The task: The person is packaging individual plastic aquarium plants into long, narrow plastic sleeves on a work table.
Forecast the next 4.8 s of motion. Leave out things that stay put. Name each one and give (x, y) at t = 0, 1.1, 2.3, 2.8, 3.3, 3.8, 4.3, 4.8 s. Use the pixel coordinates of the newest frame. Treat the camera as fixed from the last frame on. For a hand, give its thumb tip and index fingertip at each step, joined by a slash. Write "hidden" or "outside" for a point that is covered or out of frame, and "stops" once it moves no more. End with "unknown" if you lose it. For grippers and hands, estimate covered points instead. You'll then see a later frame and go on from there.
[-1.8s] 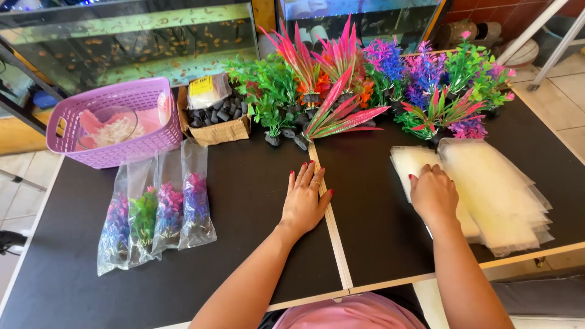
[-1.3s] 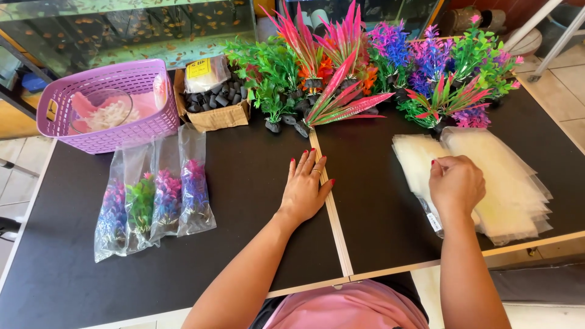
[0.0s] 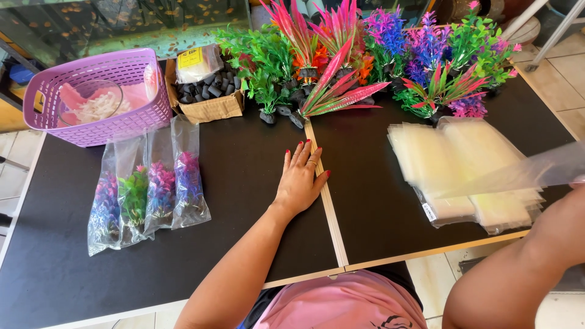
clear narrow plastic sleeve: hidden (322, 174) (327, 147) (334, 177) (338, 180) (333, 195) (324, 188) (313, 190)
left hand: (328, 173)/(319, 150) (323, 160)/(318, 165) (280, 139)/(284, 148) (293, 146)/(286, 155) (287, 140)/(287, 146) (290, 142)/(291, 144) (313, 154)/(305, 150) (315, 161)/(316, 161)

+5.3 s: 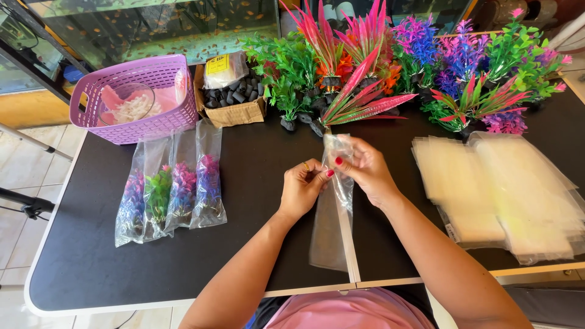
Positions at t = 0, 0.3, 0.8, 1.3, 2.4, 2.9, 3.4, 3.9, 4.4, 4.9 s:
clear narrow plastic sleeve: (334, 203) (333, 209) (327, 187) (332, 187) (349, 149) (349, 140) (346, 139) (342, 152) (332, 166) (327, 181)
left hand: (332, 170)/(329, 175) (335, 174)/(335, 175) (325, 164)/(322, 180) (333, 171)/(326, 174) (337, 179)/(333, 176) (331, 172)/(329, 172) (329, 171)/(325, 180) (330, 167)/(331, 158) (334, 174)/(322, 176) (328, 166)/(327, 160)
right hand: (332, 158)/(335, 148) (336, 156)/(346, 160) (341, 149)/(338, 151) (334, 159)/(336, 160) (340, 151)/(342, 159) (329, 164)/(335, 166) (337, 149)/(339, 160) (334, 154)/(334, 159) (332, 155)/(334, 156) (329, 162)/(334, 169)

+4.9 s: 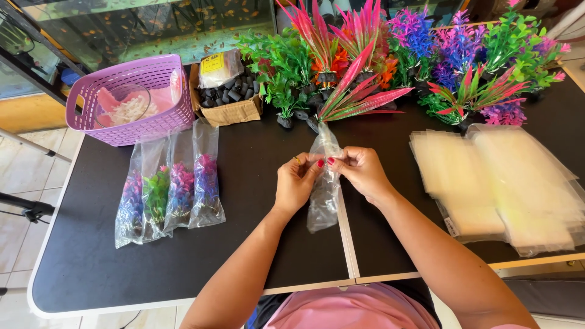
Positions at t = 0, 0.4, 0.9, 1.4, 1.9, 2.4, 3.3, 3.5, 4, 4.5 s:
clear narrow plastic sleeve: (324, 177) (325, 184) (336, 193) (333, 205) (339, 202) (334, 207) (328, 197) (328, 200) (327, 198) (319, 195)
small green plastic plant with black base: (443, 109) (443, 109) (443, 109) (443, 109) (443, 109) (443, 109) (443, 109) (432, 113) (430, 104) (417, 59)
left hand: (325, 162)/(324, 157) (333, 171)/(322, 174) (330, 164)/(330, 165) (336, 172)/(325, 176) (334, 170)/(332, 170) (335, 172)/(328, 174) (318, 163)/(315, 174) (318, 164)/(316, 175) (317, 163)/(314, 174) (313, 158)/(306, 173)
right hand: (326, 159)/(331, 165) (328, 155)/(332, 163) (329, 155)/(335, 158) (326, 157)/(334, 162) (335, 149)/(337, 153) (328, 155)/(331, 160) (454, 128)/(460, 118) (458, 123)/(459, 99) (453, 95)/(460, 78) (433, 79)/(444, 61)

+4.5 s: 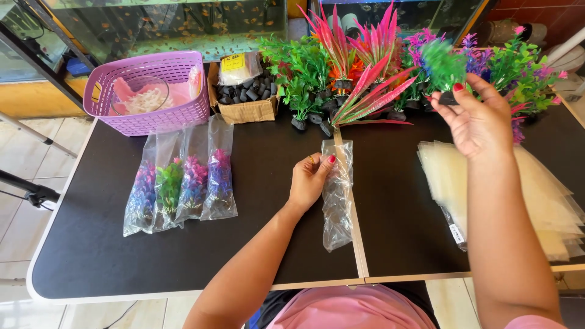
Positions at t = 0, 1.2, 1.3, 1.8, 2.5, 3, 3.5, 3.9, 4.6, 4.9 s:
clear narrow plastic sleeve: (337, 195) (328, 198) (328, 198) (328, 198) (328, 202) (329, 203) (332, 208) (338, 210) (319, 216) (333, 216)
small green plastic plant with black base: (444, 69) (384, 125) (383, 125) (373, 132) (359, 133) (350, 140) (339, 129) (339, 132) (336, 143) (339, 149)
left hand: (333, 158)/(326, 172) (347, 165)/(332, 164) (348, 165)/(333, 163) (345, 166)/(332, 163) (350, 167)/(344, 158) (346, 164)/(343, 155) (333, 157)/(333, 158) (332, 155)/(325, 152) (324, 154)/(322, 160) (322, 153)/(324, 158)
right hand: (454, 91)/(464, 75) (351, 150)/(360, 141) (349, 151)/(359, 143) (349, 156)/(357, 146) (346, 159)/(350, 149) (344, 164)/(345, 149) (341, 161)/(343, 159) (344, 159)/(348, 161) (341, 160)/(344, 165) (343, 156)/(345, 160)

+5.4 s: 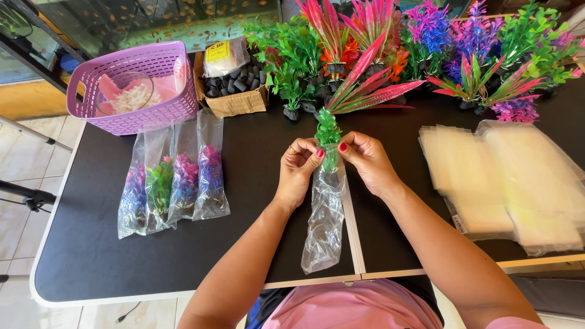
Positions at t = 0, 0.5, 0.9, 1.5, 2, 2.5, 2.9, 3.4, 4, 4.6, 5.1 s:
clear narrow plastic sleeve: (326, 208) (332, 209) (333, 210) (338, 205) (354, 209) (345, 215) (347, 209) (335, 203) (341, 197) (330, 192) (340, 204)
small green plastic plant with black base: (329, 146) (330, 152) (328, 155) (335, 160) (341, 167) (339, 175) (342, 169) (335, 171) (341, 165) (335, 163) (339, 178)
left hand: (322, 150)/(315, 152) (321, 147)/(315, 150) (320, 147)/(314, 150) (325, 149)/(318, 151) (331, 157)/(324, 157) (327, 156)/(323, 158) (335, 160)/(331, 155) (329, 153)/(329, 157) (331, 157)/(331, 153) (323, 149)/(323, 149) (326, 152)/(325, 153)
right hand: (335, 143)/(338, 149) (338, 141)/(341, 147) (337, 142)/(339, 148) (341, 139)/(344, 146) (344, 136)/(343, 144) (343, 140)/(340, 151) (345, 133)/(342, 145) (344, 138)/(341, 150) (351, 132)/(348, 146) stops

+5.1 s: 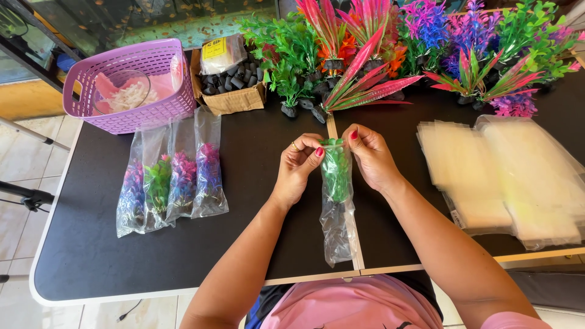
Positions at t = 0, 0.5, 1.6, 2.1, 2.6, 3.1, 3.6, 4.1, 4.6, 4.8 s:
clear narrow plastic sleeve: (337, 201) (314, 197) (312, 199) (339, 164) (345, 161) (343, 163) (348, 164) (360, 145) (365, 152) (373, 150)
small green plastic plant with black base: (336, 175) (323, 179) (321, 184) (348, 150) (356, 150) (352, 153) (354, 153) (362, 142) (365, 152) (371, 150)
left hand: (323, 148)/(322, 149) (317, 146)/(316, 147) (320, 147)/(317, 149) (351, 179)/(346, 167) (348, 177)/(346, 169) (347, 181)/(342, 171) (351, 185)/(349, 174) (348, 191)/(346, 185) (344, 198)/(349, 160) (344, 195)/(351, 159)
right hand: (351, 128)/(347, 145) (336, 147)/(332, 152) (323, 168)/(333, 176) (358, 127)/(364, 125) (378, 119)/(384, 118) (374, 117)/(376, 116) (369, 119)/(371, 108) (388, 98)/(399, 81) (390, 104)/(390, 74) (394, 102)/(394, 69)

